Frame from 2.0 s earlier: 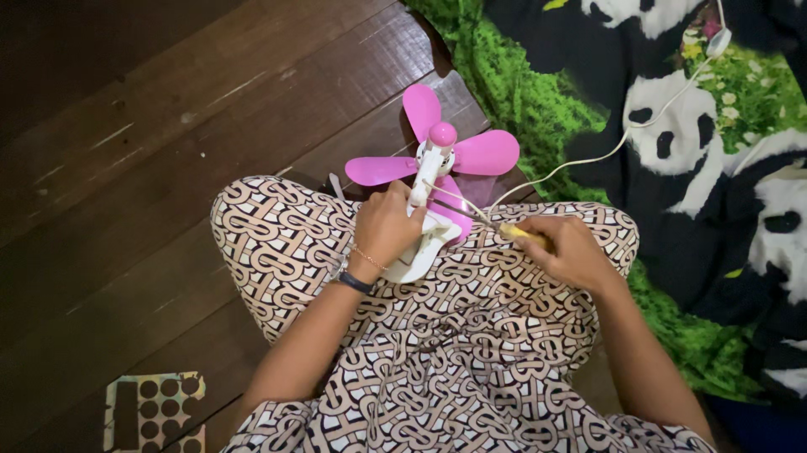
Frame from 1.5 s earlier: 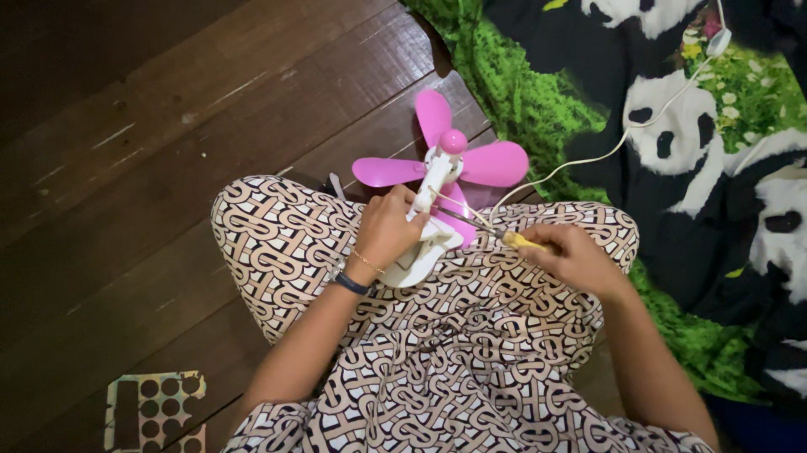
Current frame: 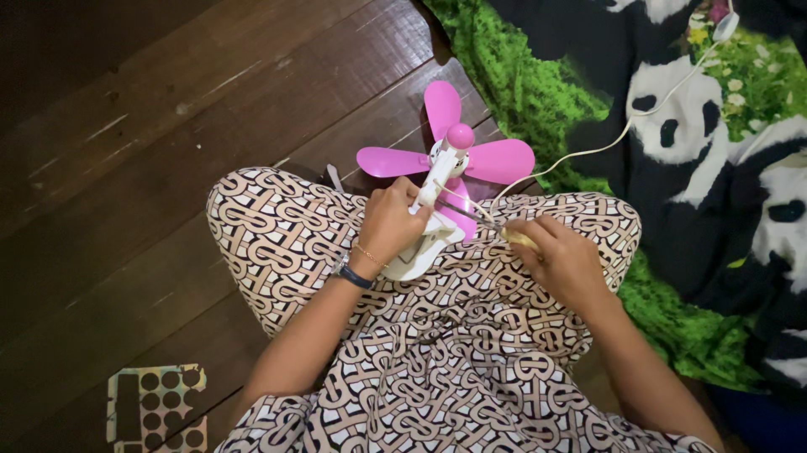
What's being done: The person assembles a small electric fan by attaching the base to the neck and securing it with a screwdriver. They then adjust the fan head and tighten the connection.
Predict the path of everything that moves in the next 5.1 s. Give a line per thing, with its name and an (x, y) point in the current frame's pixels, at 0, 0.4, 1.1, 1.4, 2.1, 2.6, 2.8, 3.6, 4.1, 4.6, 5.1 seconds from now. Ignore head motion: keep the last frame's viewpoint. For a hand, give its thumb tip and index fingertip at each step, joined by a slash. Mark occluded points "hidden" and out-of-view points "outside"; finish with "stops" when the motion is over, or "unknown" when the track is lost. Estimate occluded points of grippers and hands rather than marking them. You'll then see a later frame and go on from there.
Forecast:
right hand: (513, 251)/(510, 230) (515, 249)/(514, 230) (510, 246)/(509, 224) (516, 243)/(517, 223) (515, 245)/(519, 222) (520, 244)/(515, 214) (525, 242)/(522, 231) (522, 242)/(523, 224) (523, 241)/(527, 224) (518, 244)/(524, 229) (521, 251)/(514, 235)

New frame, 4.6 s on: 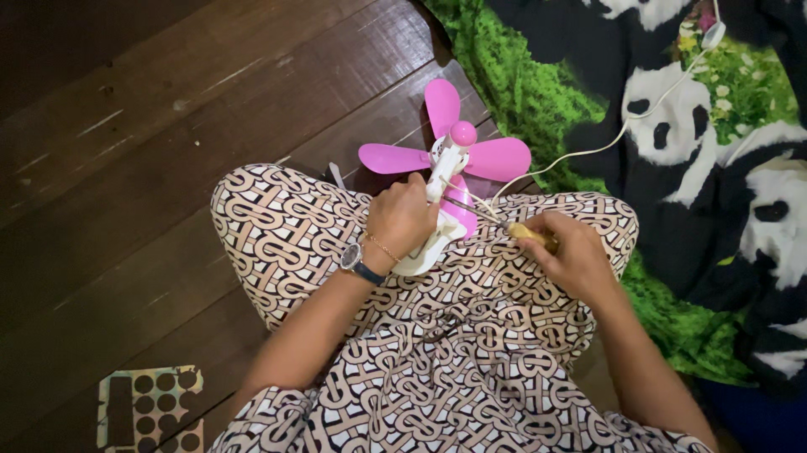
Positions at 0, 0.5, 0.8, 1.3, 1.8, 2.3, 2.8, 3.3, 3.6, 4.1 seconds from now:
yellow-handled screwdriver: (507, 226) (504, 233) (509, 244) (511, 238) (514, 229) (513, 234) (509, 239) (508, 243) (508, 236) (511, 233)
left hand: (437, 204)/(416, 194) (437, 204)/(428, 191) (438, 209)/(431, 192) (443, 206)/(436, 190) (445, 202)/(432, 191) (444, 206)/(428, 194) (438, 212)/(432, 201) (443, 213)/(435, 202) (442, 206)/(425, 194) (442, 203)/(429, 189)
right hand: (520, 242)/(526, 228) (523, 250)/(516, 233) (526, 263)/(526, 242) (527, 262)/(525, 233) (529, 249)/(531, 227) (526, 256)/(528, 234) stops

